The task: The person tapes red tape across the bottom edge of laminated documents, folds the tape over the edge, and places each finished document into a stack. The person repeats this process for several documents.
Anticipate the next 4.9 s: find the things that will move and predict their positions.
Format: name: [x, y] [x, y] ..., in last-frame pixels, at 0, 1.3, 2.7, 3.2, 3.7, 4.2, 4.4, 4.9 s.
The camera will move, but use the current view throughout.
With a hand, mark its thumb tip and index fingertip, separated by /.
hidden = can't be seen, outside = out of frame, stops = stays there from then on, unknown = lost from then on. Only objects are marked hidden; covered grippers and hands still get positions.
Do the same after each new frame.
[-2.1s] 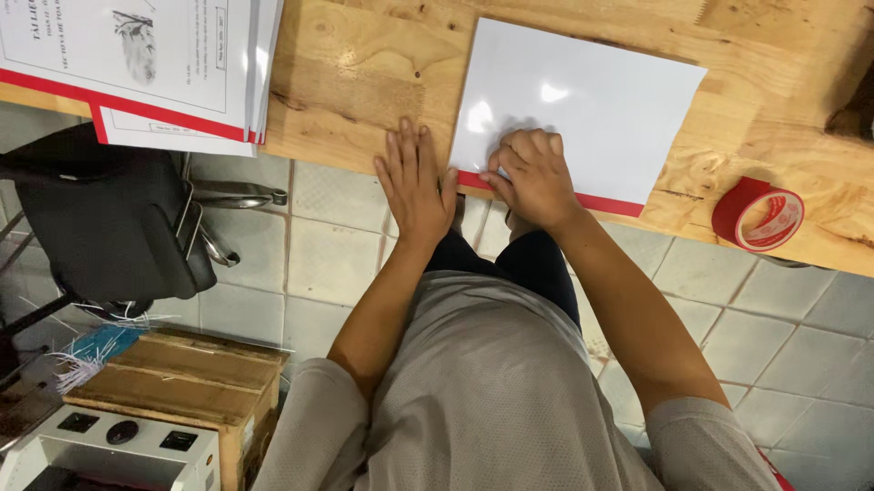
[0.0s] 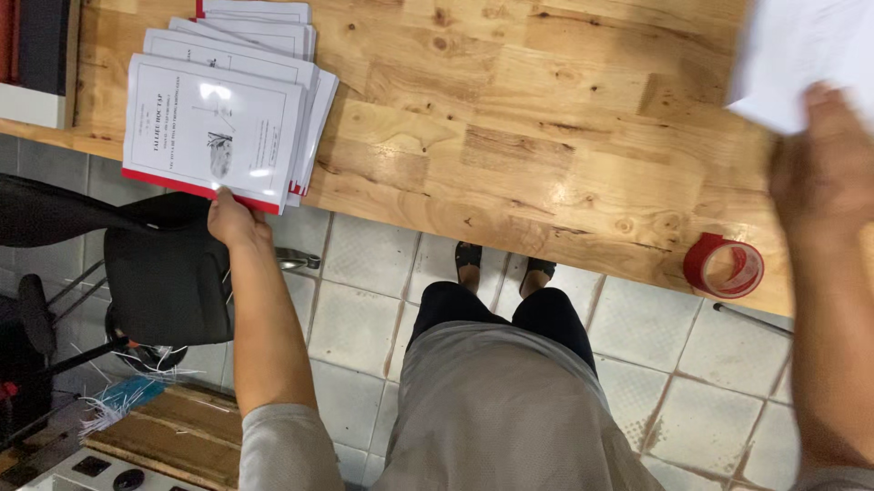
red tape roll: [724, 266] [724, 266] [568, 334] [669, 288] [743, 289] [756, 285] stops
laminated white booklet: [212, 134] [248, 102] stops
left hand: [222, 185]/[230, 181] [519, 249]/[527, 228] [498, 256]/[502, 260] [402, 210]/[405, 212] [464, 228]/[462, 228] [494, 227]/[480, 207] [498, 225]/[490, 209] [494, 224]/[489, 212]

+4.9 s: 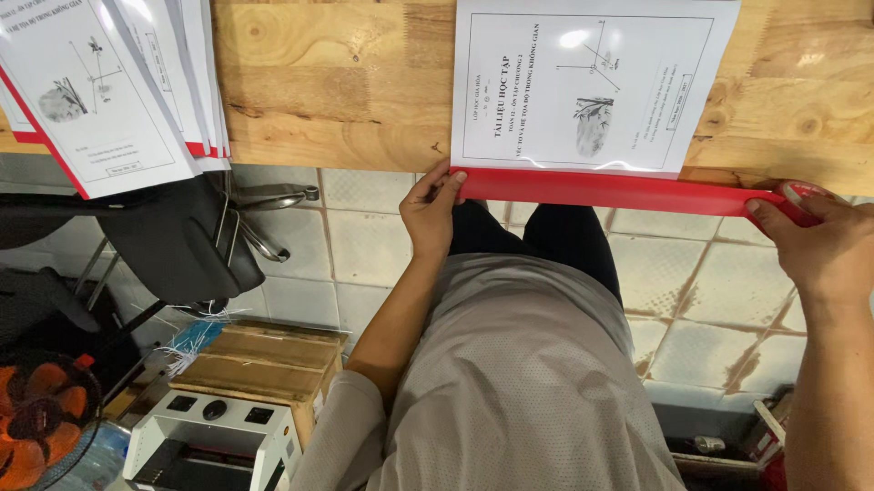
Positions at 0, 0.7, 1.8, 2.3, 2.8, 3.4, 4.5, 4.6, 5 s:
red tape roll: [811, 205] [814, 195] [827, 183] [820, 198] outside outside [860, 166] stops
laminated white booklet: [584, 87] [584, 87] [584, 87] [589, 101] [594, 93] [619, 91] [566, 96] [571, 107] [598, 85]
left hand: [459, 175]/[451, 158] [456, 166]/[453, 156] [464, 166]/[458, 153] [704, 176]/[678, 72] [705, 183]/[674, 73] [695, 202]/[686, 123] [492, 198]/[510, 173] [499, 202]/[515, 180] [605, 303]/[600, 298]
right hand: [756, 207]/[787, 193] [755, 211]/[792, 200] [765, 194]/[779, 190] [784, 197]/[799, 202] [792, 214]/[808, 214] [836, 203]/[854, 198] [682, 227]/[709, 184] [657, 230]/[694, 188] [704, 196]/[711, 180]

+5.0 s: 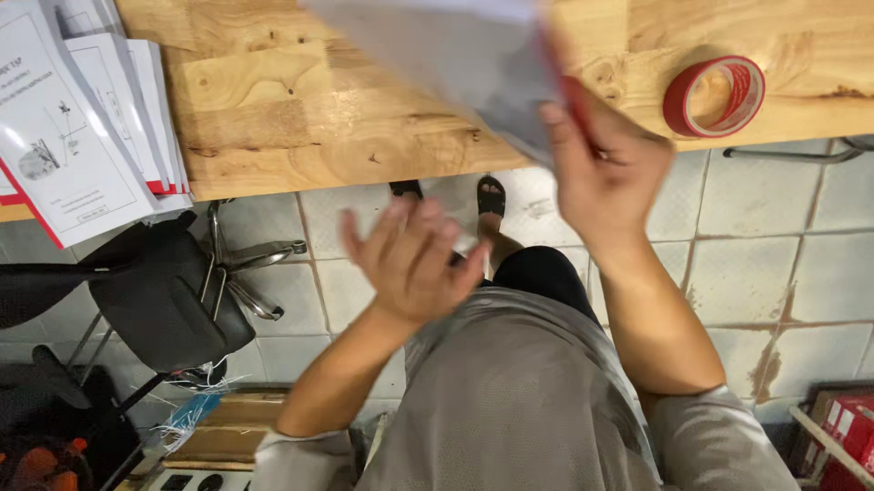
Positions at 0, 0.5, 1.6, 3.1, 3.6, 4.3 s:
laminated white booklet: [464, 61] [499, 108] [492, 97] stops
left hand: [481, 232]/[455, 210] [466, 193]/[469, 174] [466, 168]/[459, 170] stops
right hand: [550, 128]/[553, 114] [540, 174]/[538, 174] [593, 154]/[598, 148] [584, 165]/[598, 159] [596, 147]/[599, 131] [605, 182]/[609, 149]

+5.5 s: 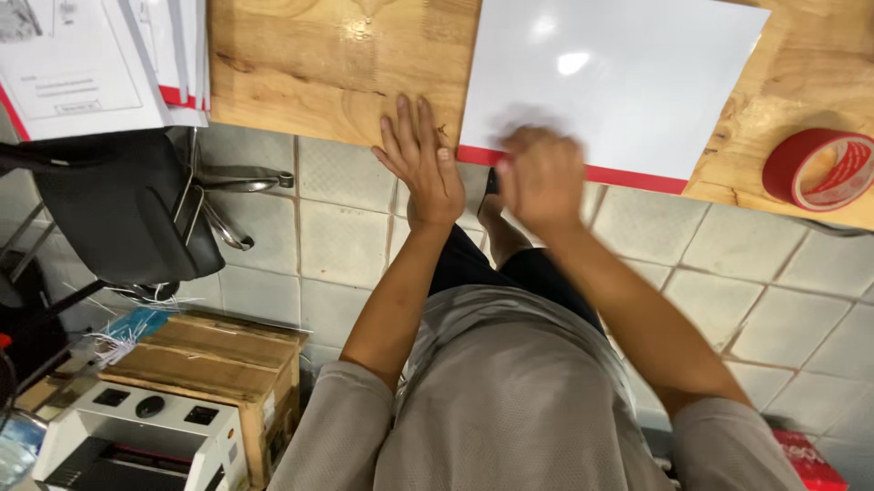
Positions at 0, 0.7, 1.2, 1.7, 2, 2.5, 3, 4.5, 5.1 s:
red tape roll: [818, 169] [818, 169] [818, 169] [818, 169] [818, 169] [818, 169] [818, 169] [596, 296] [614, 294]
laminated white booklet: [601, 89] [625, 79] [440, 75] [61, 9] outside outside [48, 19] stops
laminated white booklet: hidden hidden hidden hidden [607, 52] [626, 93] [625, 92] [588, 85] [588, 85]
left hand: [451, 140]/[417, 98] [522, 162]/[513, 114] [299, 102]/[299, 96] outside/[9, 64] outside outside [438, 184]/[440, 140] [617, 280]/[634, 266] [454, 220]/[456, 217]
right hand: [491, 160]/[498, 135] [764, 231]/[817, 198] unknown

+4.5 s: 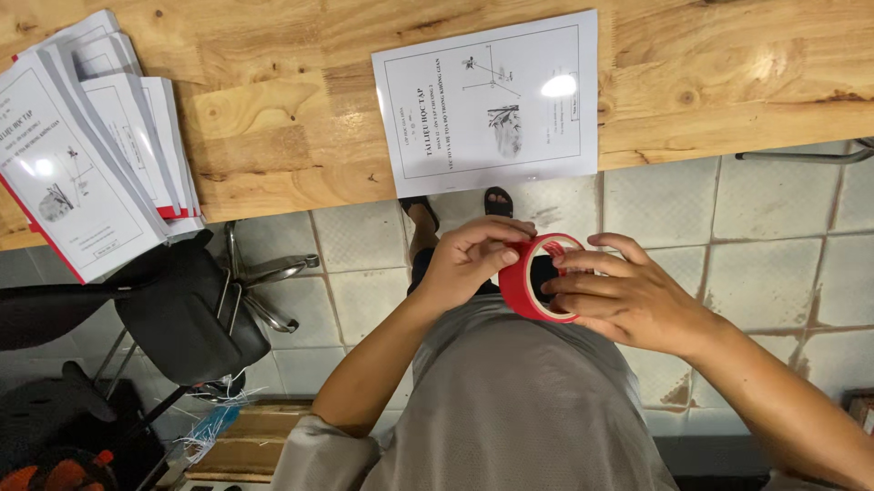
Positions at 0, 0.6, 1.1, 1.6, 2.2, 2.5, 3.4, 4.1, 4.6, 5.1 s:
red tape roll: [542, 278] [552, 270] [578, 338] [693, 166] [697, 163] [693, 163] [691, 140] [716, 152] [757, 149] [785, 140]
left hand: [512, 252]/[525, 237] [384, 239]/[389, 237] [292, 219]/[299, 219] [366, 206]/[366, 204] [392, 190]/[381, 178] [390, 188]/[385, 179] [380, 183]/[383, 182] [511, 173]/[462, 118] [596, 160]/[535, 74] [596, 157]/[536, 72]
right hand: [571, 327]/[566, 307] [521, 289]/[534, 290] [582, 286]/[599, 284] [674, 195]/[697, 173] [700, 186]/[726, 169] [704, 193]/[731, 176] [675, 178]/[693, 165] [686, 173]/[697, 167] [699, 168]/[713, 159] [702, 171]/[718, 162]

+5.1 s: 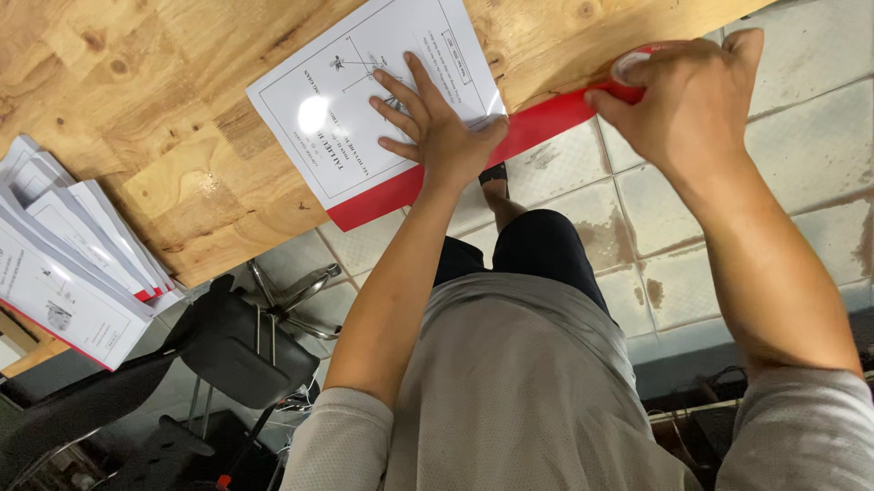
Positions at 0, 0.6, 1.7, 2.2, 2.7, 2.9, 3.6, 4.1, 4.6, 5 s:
red tape roll: [645, 76] [662, 82] [490, 93] stops
laminated white booklet: [380, 101] [376, 106] [395, 119] [310, 128] [381, 100] [381, 110] [390, 108] [381, 111] [377, 93] [371, 113]
left hand: [506, 124]/[403, 59] [484, 127]/[395, 73] [358, 226]/[356, 209] [308, 299]/[248, 308] [385, 216]/[366, 194] [374, 213]/[365, 205] [376, 195]/[374, 197] [375, 199]/[370, 197] [333, 221]/[256, 211] [347, 230]/[314, 206]
right hand: [609, 113]/[627, 96] [652, 129]/[663, 134] [523, 185]/[504, 141] [357, 190]/[353, 179] [417, 176]/[426, 174] [431, 184]/[436, 189] [467, 178]/[483, 144] [395, 199]/[395, 179] [392, 193]/[399, 184] [391, 200]/[384, 179]

